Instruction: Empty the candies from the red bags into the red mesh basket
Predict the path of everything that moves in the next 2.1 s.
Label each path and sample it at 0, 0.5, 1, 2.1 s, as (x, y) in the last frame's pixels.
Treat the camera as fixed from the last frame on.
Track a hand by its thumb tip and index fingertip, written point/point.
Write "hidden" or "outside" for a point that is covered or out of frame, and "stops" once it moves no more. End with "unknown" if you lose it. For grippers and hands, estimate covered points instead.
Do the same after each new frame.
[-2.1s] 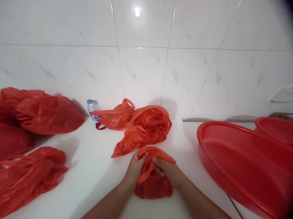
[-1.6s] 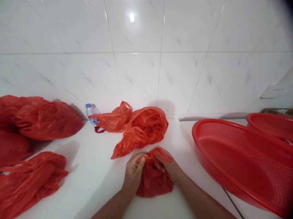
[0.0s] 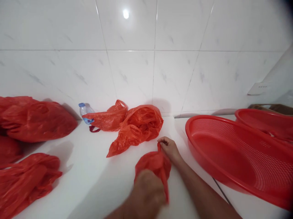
red plastic bag: (153, 167) (157, 171) hidden (32, 202)
right hand: (160, 144)/(158, 142) (166, 135)/(162, 137) (162, 142)/(161, 140) (159, 143)/(158, 143)

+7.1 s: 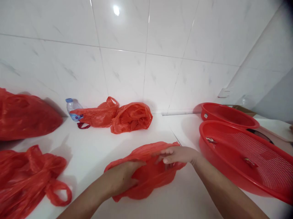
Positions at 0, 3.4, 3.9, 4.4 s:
red plastic bag: (146, 170) (141, 150) (137, 150) (137, 152)
handful of wrapped candies: (211, 141) hidden hidden (148, 125)
left hand: (135, 179)/(140, 162) (122, 156)/(122, 143) (116, 159)/(122, 144) (117, 160)/(122, 143)

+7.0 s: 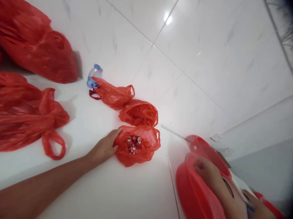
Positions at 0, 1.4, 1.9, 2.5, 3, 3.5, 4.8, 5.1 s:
red plastic bag: (136, 146) (141, 138) (147, 146) (136, 157) (142, 140) (137, 149) (139, 155) (138, 156)
red mesh basket: (199, 192) (207, 178) stops
left hand: (118, 145)/(125, 129) (126, 118)/(129, 106) (146, 104)/(147, 91) (111, 166)/(120, 143) (134, 127)/(134, 124) (137, 137)/(136, 135) (145, 145)/(143, 136) (141, 137)/(142, 137)
right hand: (196, 160)/(197, 161) (166, 142)/(171, 136) (188, 144)/(190, 142) (147, 165)/(159, 137) (157, 139)/(157, 135) (154, 137)/(150, 137) (146, 138)/(142, 138) (143, 139)/(140, 139)

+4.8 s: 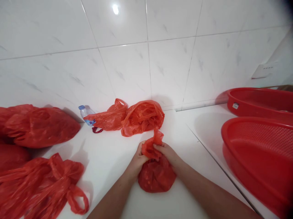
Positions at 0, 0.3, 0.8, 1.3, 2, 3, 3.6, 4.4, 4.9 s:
red plastic bag: (156, 169) (156, 170) (157, 171) (157, 175) (165, 177) (164, 186) (30, 204) (47, 208) (47, 208)
red mesh basket with label: (262, 102) (262, 102) (262, 102) (262, 102) (262, 102) (262, 102) (262, 102) (262, 102) (241, 117)
left hand: (155, 154)/(152, 142) (148, 146)/(152, 144) (150, 149)/(150, 146) (154, 154)/(153, 149) (161, 169)/(166, 168) (158, 206)/(166, 184) (46, 191)/(42, 183) (155, 165)/(149, 149) (155, 165)/(149, 150)
right hand: (153, 144)/(151, 146) (151, 148)/(150, 148) (156, 149)/(155, 147) (158, 152)/(154, 148) (159, 145)/(156, 143) (160, 142)/(158, 139) (157, 148)/(155, 146) (159, 152)/(155, 146) unknown

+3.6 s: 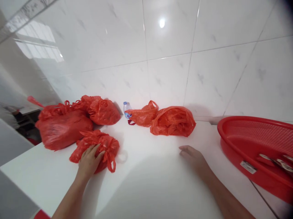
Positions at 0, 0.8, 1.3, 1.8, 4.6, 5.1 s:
red plastic bag: (94, 153) (99, 161) stops
red mesh basket with label: (261, 152) (261, 152) (275, 156) (290, 161) outside outside
left hand: (102, 150)/(100, 144) (178, 168)/(174, 152) (178, 167)/(174, 152) (177, 167)/(174, 152) (156, 139)/(159, 130) (181, 168)/(182, 154)

